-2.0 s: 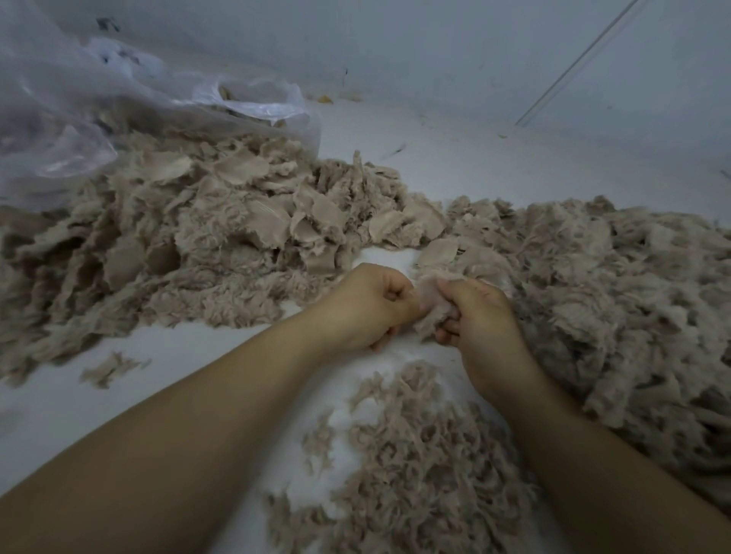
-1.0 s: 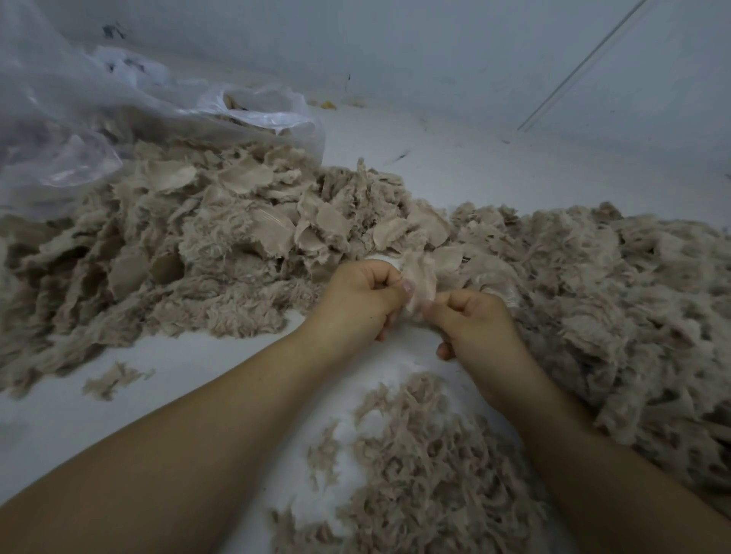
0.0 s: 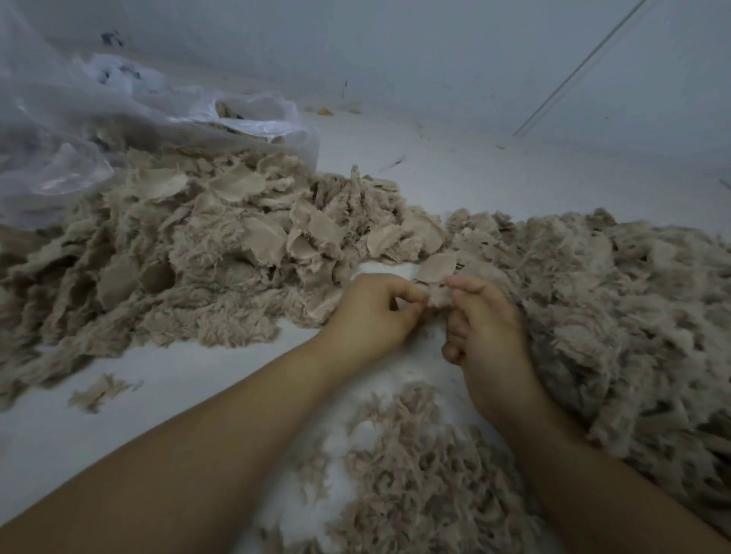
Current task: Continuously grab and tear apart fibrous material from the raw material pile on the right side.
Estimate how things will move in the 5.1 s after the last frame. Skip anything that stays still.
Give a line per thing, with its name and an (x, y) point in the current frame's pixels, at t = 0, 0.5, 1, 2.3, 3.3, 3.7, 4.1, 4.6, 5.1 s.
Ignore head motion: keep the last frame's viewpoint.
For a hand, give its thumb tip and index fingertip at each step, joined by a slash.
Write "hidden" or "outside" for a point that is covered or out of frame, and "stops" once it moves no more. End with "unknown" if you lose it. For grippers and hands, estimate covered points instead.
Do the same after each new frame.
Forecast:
beige fabric scrap: (437, 298) (415, 326) (433, 310) hidden hidden hidden hidden hidden hidden
beige fabric scrap: (436, 267) (436, 267) (436, 267) (440, 269) (430, 321) (413, 313) (411, 308) (407, 298) hidden
left hand: (420, 306)/(435, 308) (418, 281)/(411, 289) (387, 285)/(393, 300) (416, 308)/(425, 295) (425, 289)/(423, 306) (398, 280)/(402, 300) (389, 272)/(392, 294) (413, 290)/(403, 304) (358, 294)/(364, 286)
right hand: (451, 296)/(442, 291) (421, 300)/(419, 320) (447, 292)/(438, 302) (451, 294)/(440, 285) (431, 291)/(428, 323) (464, 274)/(435, 296) (436, 284)/(435, 321) (428, 292)/(413, 310) (460, 296)/(450, 311)

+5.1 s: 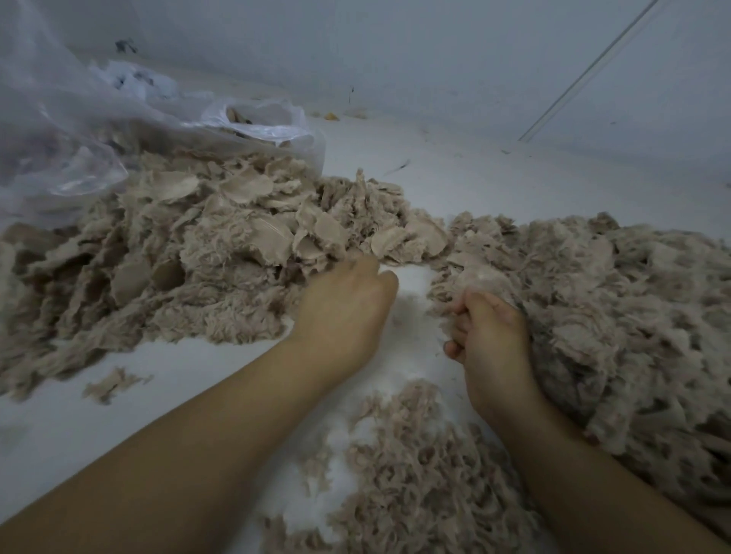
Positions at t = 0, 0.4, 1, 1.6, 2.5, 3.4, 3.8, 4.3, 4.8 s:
beige fabric scrap: hidden hidden (436, 312) (418, 295) (407, 292) (409, 293) (415, 294) (419, 299) (419, 314)
left hand: (362, 293)/(368, 286) (463, 300)/(488, 261) (441, 313)/(422, 317) (414, 290)/(415, 300) (391, 273)/(393, 295) (386, 277)/(379, 304) (389, 281)/(384, 306) (399, 285)/(383, 313) (394, 280)/(400, 297)
right hand: (462, 297)/(452, 311) (476, 286)/(457, 308) (468, 290)/(459, 284) (446, 296)/(429, 302) (422, 310)/(421, 327) (443, 301)/(432, 308) (448, 299)/(434, 305) (443, 302)/(430, 287) (430, 294)/(418, 307)

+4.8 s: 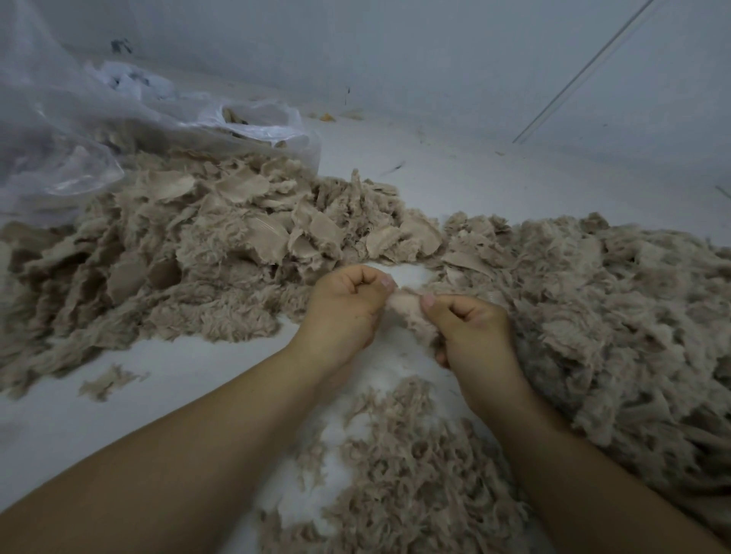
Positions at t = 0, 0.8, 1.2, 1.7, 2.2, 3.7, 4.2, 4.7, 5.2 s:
beige fabric scrap: (412, 312) (417, 309) (422, 310) (426, 304) (422, 312) hidden hidden hidden hidden
beige fabric scrap: hidden hidden hidden hidden hidden (433, 300) (430, 300) (422, 314) (426, 308)
left hand: (388, 279)/(393, 295) (424, 316)/(410, 337) (418, 375)/(423, 381) (414, 334)/(419, 334) (411, 334)/(395, 347) (418, 306)/(428, 303) (418, 300)/(410, 317) (405, 284)/(407, 307) (385, 268)/(398, 295)
right hand: (424, 293)/(412, 305) (432, 290)/(417, 309) (438, 289)/(426, 308) (437, 288)/(428, 321) (440, 288)/(423, 307) (442, 284)/(441, 319) (449, 288)/(432, 287) (432, 290)/(422, 315) (438, 291)/(423, 302)

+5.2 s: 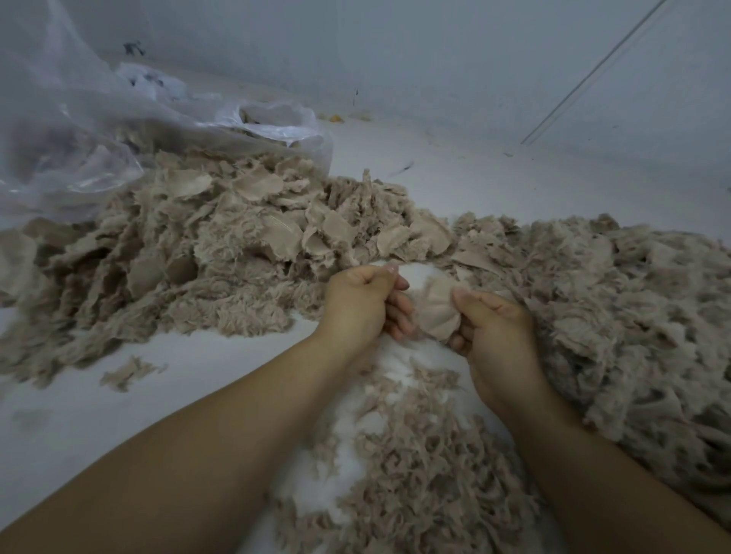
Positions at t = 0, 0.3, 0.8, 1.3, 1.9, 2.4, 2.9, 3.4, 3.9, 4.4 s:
beige fabric scrap: (436, 306) (445, 307) (445, 301) (424, 294) hidden hidden hidden hidden hidden hidden
beige fabric scrap: hidden hidden hidden hidden hidden (461, 297) (447, 295) (441, 304) (434, 297) (421, 296)
left hand: (396, 266)/(409, 293) (442, 318)/(424, 336) (445, 308)/(414, 304) (409, 277)/(407, 301) (418, 305)/(423, 296) (447, 298)/(457, 292) (424, 315)/(429, 318) (438, 295)/(429, 270) (433, 287)/(425, 306) (395, 263)/(417, 274)
right hand: (449, 289)/(434, 300) (460, 282)/(438, 299) (456, 279)/(437, 309) (443, 290)/(435, 315) (466, 288)/(448, 291) (479, 289)/(464, 275) (465, 297)/(459, 281) (451, 295)/(435, 290) (438, 292)/(436, 281) (455, 301)/(452, 317)

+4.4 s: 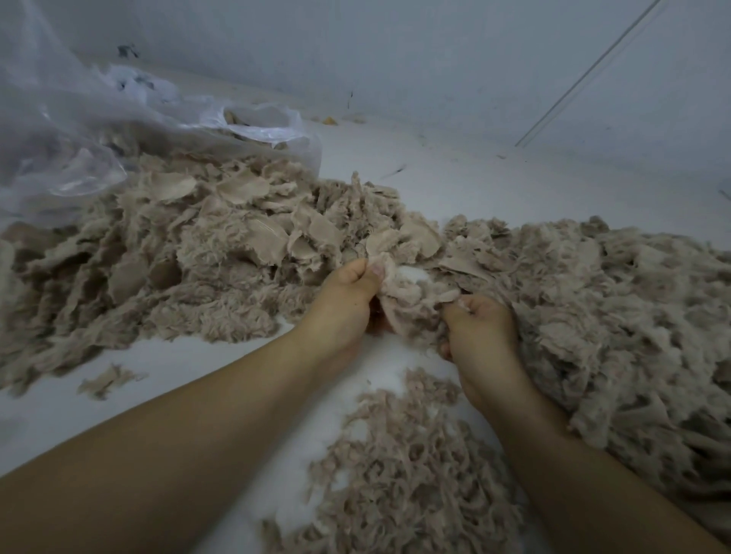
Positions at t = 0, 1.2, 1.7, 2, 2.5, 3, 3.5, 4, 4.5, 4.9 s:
beige fabric scrap: (409, 300) (427, 299) (422, 302) (412, 306) (417, 313) (408, 317) (406, 302) (366, 293) (313, 301) hidden
beige fabric scrap: hidden hidden hidden hidden hidden hidden hidden (388, 330) (398, 310) (406, 292)
left hand: (382, 267)/(404, 278) (412, 310)/(417, 290) (399, 300)/(422, 281) (408, 287)/(379, 320) (413, 304)/(387, 341) (400, 287)/(391, 320) (389, 276)/(382, 313) (363, 263)/(360, 277) (406, 329)/(395, 318) (389, 287)/(391, 296)
right hand: (445, 305)/(441, 321) (446, 296)/(443, 309) (421, 303)/(420, 323) (416, 296)/(419, 318) (422, 305)/(415, 325) (422, 304)/(422, 330) (408, 304)/(424, 340) (423, 314)/(409, 323) (418, 313)/(407, 298) (418, 300)/(409, 307)

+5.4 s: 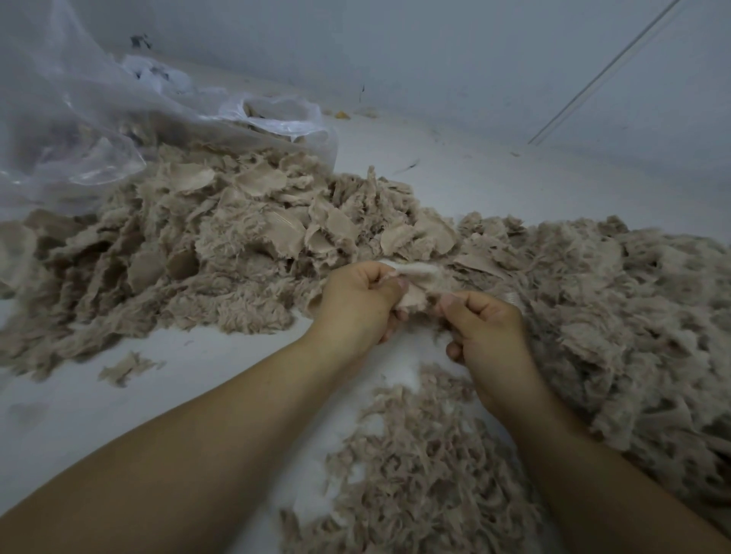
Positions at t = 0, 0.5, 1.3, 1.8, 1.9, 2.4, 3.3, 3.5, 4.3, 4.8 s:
beige fabric scrap: (417, 290) (421, 284) (376, 285) (352, 285) (352, 285) hidden hidden hidden hidden hidden
beige fabric scrap: hidden hidden hidden (432, 298) (435, 310) (424, 301) (430, 299) (428, 302) (413, 291) (376, 293)
left hand: (400, 281)/(403, 298) (411, 283)/(404, 301) (386, 296)/(384, 291) (431, 331)/(441, 334) (430, 330)/(442, 332) (404, 301)/(415, 283) (407, 279)/(410, 297) (417, 280)/(414, 304) (397, 274)/(407, 297) (369, 271)/(371, 277)
right hand: (440, 294)/(430, 312) (419, 297)/(422, 334) (444, 303)/(435, 288) (452, 305)/(440, 306) (453, 303)/(444, 310) (427, 307)/(416, 309) (433, 299)/(424, 303) (432, 298)/(421, 310) (431, 314)/(429, 327) (459, 293)/(442, 291)

